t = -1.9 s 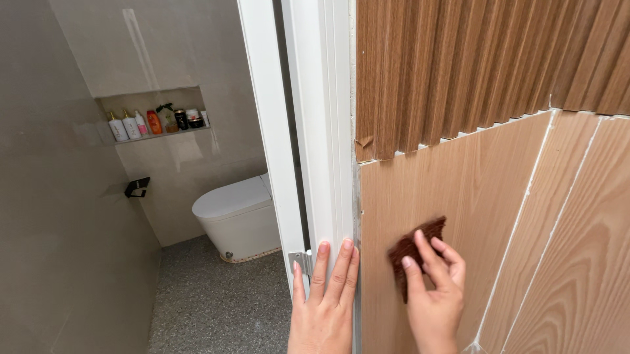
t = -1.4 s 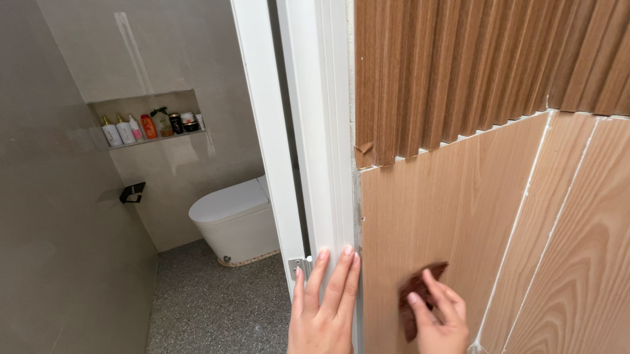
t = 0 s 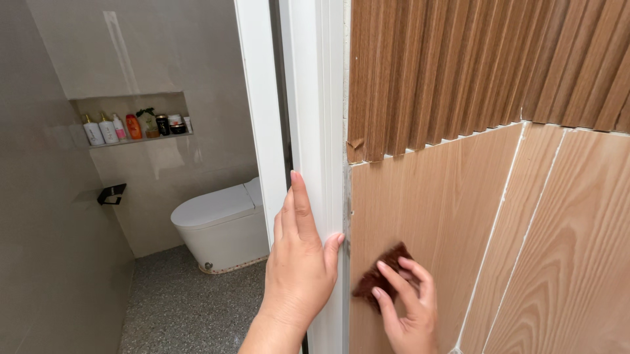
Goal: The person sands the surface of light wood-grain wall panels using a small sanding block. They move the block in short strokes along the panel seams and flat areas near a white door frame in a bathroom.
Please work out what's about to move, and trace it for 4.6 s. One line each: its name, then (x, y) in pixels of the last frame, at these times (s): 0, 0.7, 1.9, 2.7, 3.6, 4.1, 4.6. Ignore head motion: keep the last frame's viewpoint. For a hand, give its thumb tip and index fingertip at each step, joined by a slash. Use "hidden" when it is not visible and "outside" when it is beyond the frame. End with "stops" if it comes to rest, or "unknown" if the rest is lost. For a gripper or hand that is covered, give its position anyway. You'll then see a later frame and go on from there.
dark brown sanding pad: (385, 275) (381, 275) (403, 289) (404, 293) (423, 279) (392, 267) (420, 252)
left hand: (339, 235)/(293, 173) (343, 235)/(309, 199) (342, 237)/(310, 203) (342, 237)/(313, 203) (343, 239)/(312, 205) (342, 253)/(316, 203) (339, 261)/(314, 207)
right hand: (377, 290)/(384, 266) (370, 295)/(370, 270) (394, 294)/(408, 270) (395, 299)/(409, 273) (413, 282)/(430, 255) (379, 287)/(386, 260) (408, 264)/(422, 235)

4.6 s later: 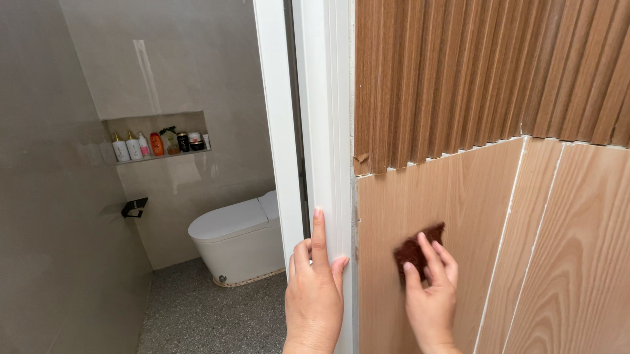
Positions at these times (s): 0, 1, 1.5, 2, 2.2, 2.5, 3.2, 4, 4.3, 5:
dark brown sanding pad: (418, 254) (401, 261) (422, 278) (395, 280) (404, 288) (431, 258) (428, 275) (412, 287) (428, 250) (419, 285)
left hand: (342, 260)/(319, 211) (344, 269)/(321, 213) (341, 271)/(318, 215) (339, 270)/(317, 214) (339, 271)/(315, 213) stops
right hand: (407, 265)/(420, 238) (388, 282)/(396, 253) (412, 288)/(424, 262) (385, 299)/(386, 273) (395, 304)/(403, 278) (420, 269)/(434, 242) (418, 287)/(430, 258) (400, 301)/(413, 274) (415, 261)/(428, 233) (407, 294)/(423, 268)

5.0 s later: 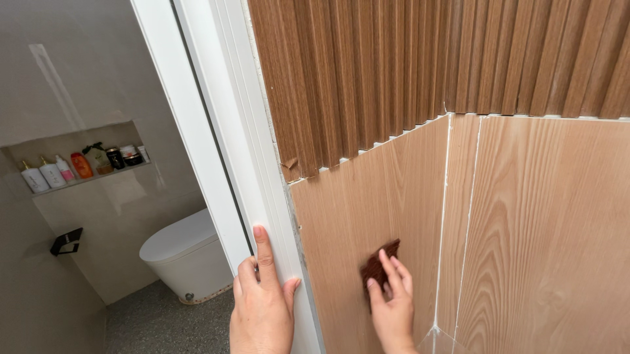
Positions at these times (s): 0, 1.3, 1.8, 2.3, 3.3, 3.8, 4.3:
dark brown sanding pad: (380, 269) (370, 237) (391, 275) (370, 249) (381, 260) (410, 252) (392, 268)
right hand: (370, 280)/(382, 252) (362, 256)/(365, 228) (383, 286)/(394, 258) (362, 268)/(363, 240) (374, 277)/(377, 251) (402, 260)/(411, 235) (385, 282)/(393, 255)

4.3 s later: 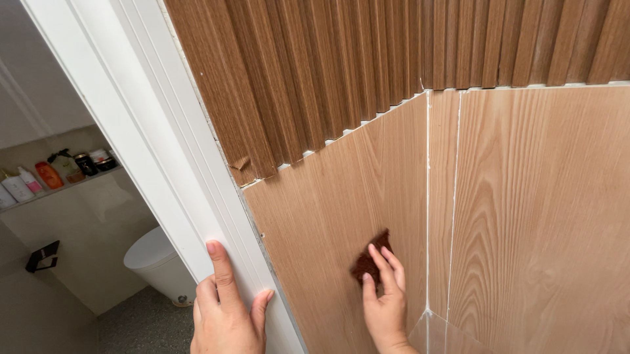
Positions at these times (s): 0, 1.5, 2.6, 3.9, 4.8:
dark brown sanding pad: (372, 260) (390, 221) (387, 248) (413, 232) (419, 226)
right hand: (366, 275)/(372, 246) (383, 239)/(388, 212) (381, 263)/(387, 236) (408, 240)/(417, 218) (415, 231)/(423, 210)

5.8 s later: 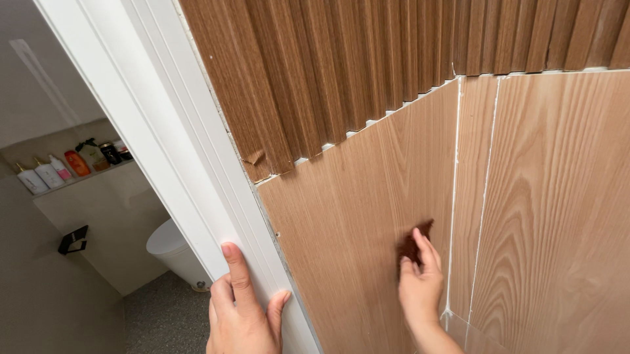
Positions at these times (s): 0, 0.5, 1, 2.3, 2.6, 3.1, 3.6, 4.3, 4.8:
dark brown sanding pad: (414, 246) (393, 293) (366, 283) (372, 289) (338, 306) (354, 286) (349, 324) (340, 313) (348, 282)
left hand: (285, 298)/(226, 242) (284, 294)/(225, 240) (281, 295)/(223, 239) (266, 308)/(221, 241) (251, 327)/(232, 249) (253, 330)/(240, 251) (249, 329)/(236, 254) (256, 333)/(245, 256) (263, 330)/(248, 259)
right hand: (405, 259)/(415, 230) (385, 299)/(397, 272) (356, 302)/(362, 276) (363, 297)/(374, 279) (331, 321)/(340, 302) (347, 293)/(357, 276) (341, 324)/(352, 308) (334, 320)/(342, 304) (343, 293)/(353, 276)

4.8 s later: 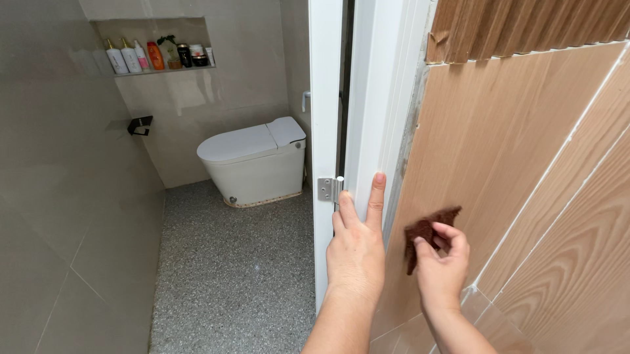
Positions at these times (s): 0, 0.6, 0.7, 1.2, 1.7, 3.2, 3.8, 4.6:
dark brown sanding pad: (428, 234) (427, 256) (428, 247) (400, 275) (422, 244) (412, 276) (403, 274) (414, 258)
left hand: (358, 243)/(374, 171) (356, 244)/(372, 173) (356, 244)/(373, 172) (351, 246)/(372, 175) (352, 244)/(371, 174) (348, 248)/(369, 177) (348, 248)/(369, 180) (362, 254)/(365, 185)
right hand: (420, 242)/(435, 230) (418, 255)/(432, 247) (420, 249)/(433, 240) (392, 282)/(402, 271) (412, 248)/(427, 238) (404, 273)/(422, 264) (383, 284)/(408, 266) (389, 274)/(414, 251)

